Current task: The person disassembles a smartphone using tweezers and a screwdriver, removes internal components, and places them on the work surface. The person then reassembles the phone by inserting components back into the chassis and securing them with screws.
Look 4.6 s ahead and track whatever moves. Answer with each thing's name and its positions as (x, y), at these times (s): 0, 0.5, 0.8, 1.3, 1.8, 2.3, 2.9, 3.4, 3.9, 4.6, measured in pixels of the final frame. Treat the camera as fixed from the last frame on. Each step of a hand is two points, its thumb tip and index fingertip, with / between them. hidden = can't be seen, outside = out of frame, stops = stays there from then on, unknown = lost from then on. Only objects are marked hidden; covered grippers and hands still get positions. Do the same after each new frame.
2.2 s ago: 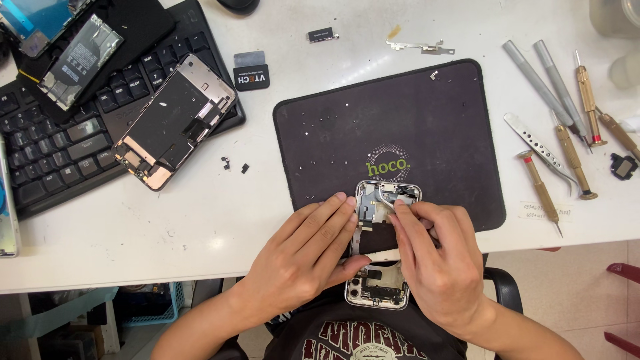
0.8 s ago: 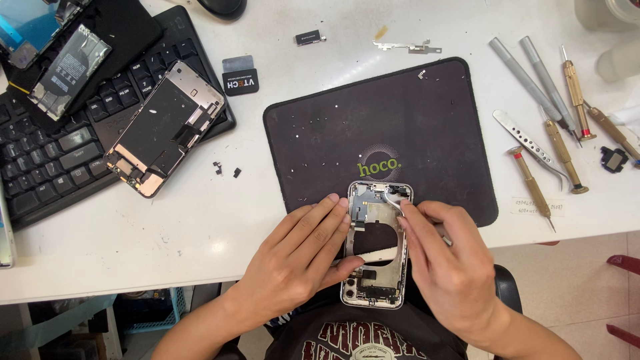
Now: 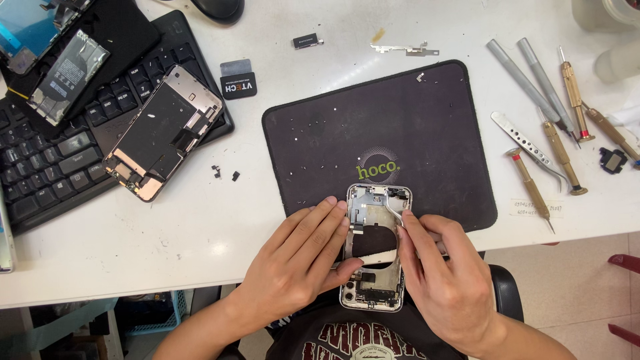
open smartphone chassis: (376, 248) (375, 248) (376, 248) (375, 247) (377, 247) (380, 246) (380, 246) (386, 262) (459, 253) (424, 217)
curved metal tweezers: (414, 228) (414, 228) (415, 227) (434, 246) (444, 220) (435, 211) (444, 211) (446, 307) (545, 216) (427, 130)
left hand: (358, 261)/(343, 222) (358, 259)/(342, 222) (358, 260)/(343, 221) (358, 262)/(341, 221) (393, 271)/(383, 192) (388, 251)/(380, 194) (383, 245)/(375, 196) (385, 265)/(366, 206) (400, 285)/(403, 218) (439, 285)/(381, 241)
right hand: (400, 233)/(406, 212) (405, 232)/(412, 215) (405, 232)/(412, 213) (425, 247)/(429, 224) (429, 226)/(429, 192) (445, 221)/(431, 194) (443, 222)/(441, 198) (421, 308)/(425, 311) (514, 235)/(510, 232) (412, 148)/(419, 128)

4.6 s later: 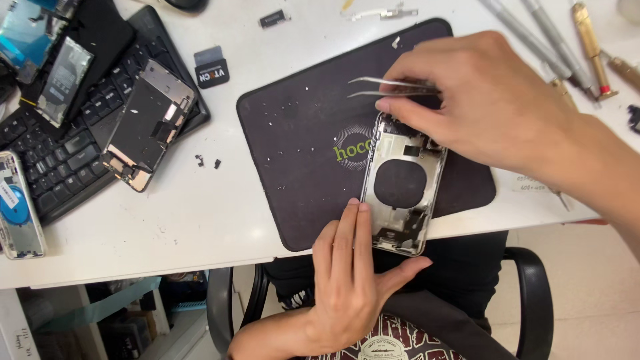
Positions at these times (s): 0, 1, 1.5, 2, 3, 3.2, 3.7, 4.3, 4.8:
open smartphone chassis: (402, 182) (413, 162) stops
curved metal tweezers: (400, 88) (431, 245) (420, 244) stops
left hand: (424, 251)/(358, 210) (381, 233)/(376, 206) (368, 232)/(373, 215) stops
right hand: (383, 110)/(393, 87) (436, 248)/(426, 237) (432, 256)/(419, 234) (430, 259)/(417, 237) (435, 268)/(416, 245) (435, 270)/(418, 245) (438, 261)/(421, 238) (431, 257)/(416, 237) (436, 266)/(418, 243)

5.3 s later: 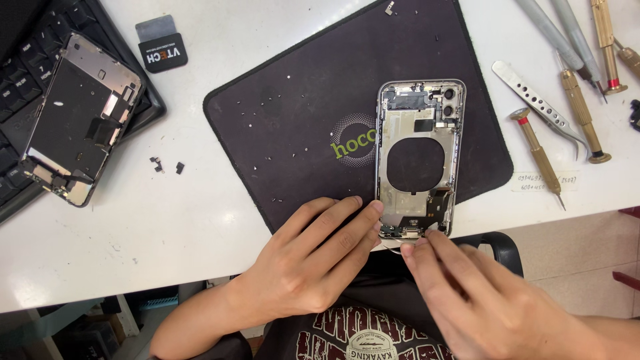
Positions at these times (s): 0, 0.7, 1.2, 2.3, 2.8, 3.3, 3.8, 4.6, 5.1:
curved metal tweezers: (414, 253) (422, 253) (425, 254) (460, 253) (456, 251) (454, 251) (456, 250) (488, 211) (479, 215)
left hand: (364, 246)/(370, 226) (366, 246)/(371, 227) (365, 248)/(372, 228) (402, 252)/(413, 231) (404, 250)/(411, 232) (402, 250)/(412, 230) (402, 249)/(412, 231) (413, 254)/(416, 219) (414, 254)/(419, 217)
right hand: (432, 280)/(419, 251) (441, 269)/(422, 243) (432, 262)/(421, 245) (470, 261)/(464, 242) (468, 262)/(458, 240) (474, 272)/(460, 244) (475, 269)/(461, 241) (452, 216)/(454, 183) (448, 218)/(450, 205)

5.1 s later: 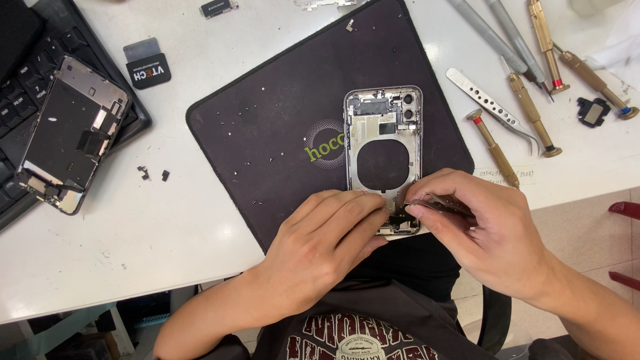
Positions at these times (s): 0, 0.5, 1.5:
curved metal tweezers: (442, 206) (441, 211) (469, 210)
right hand: (415, 211)/(416, 199) (415, 217)/(415, 201) (481, 235)/(454, 199)

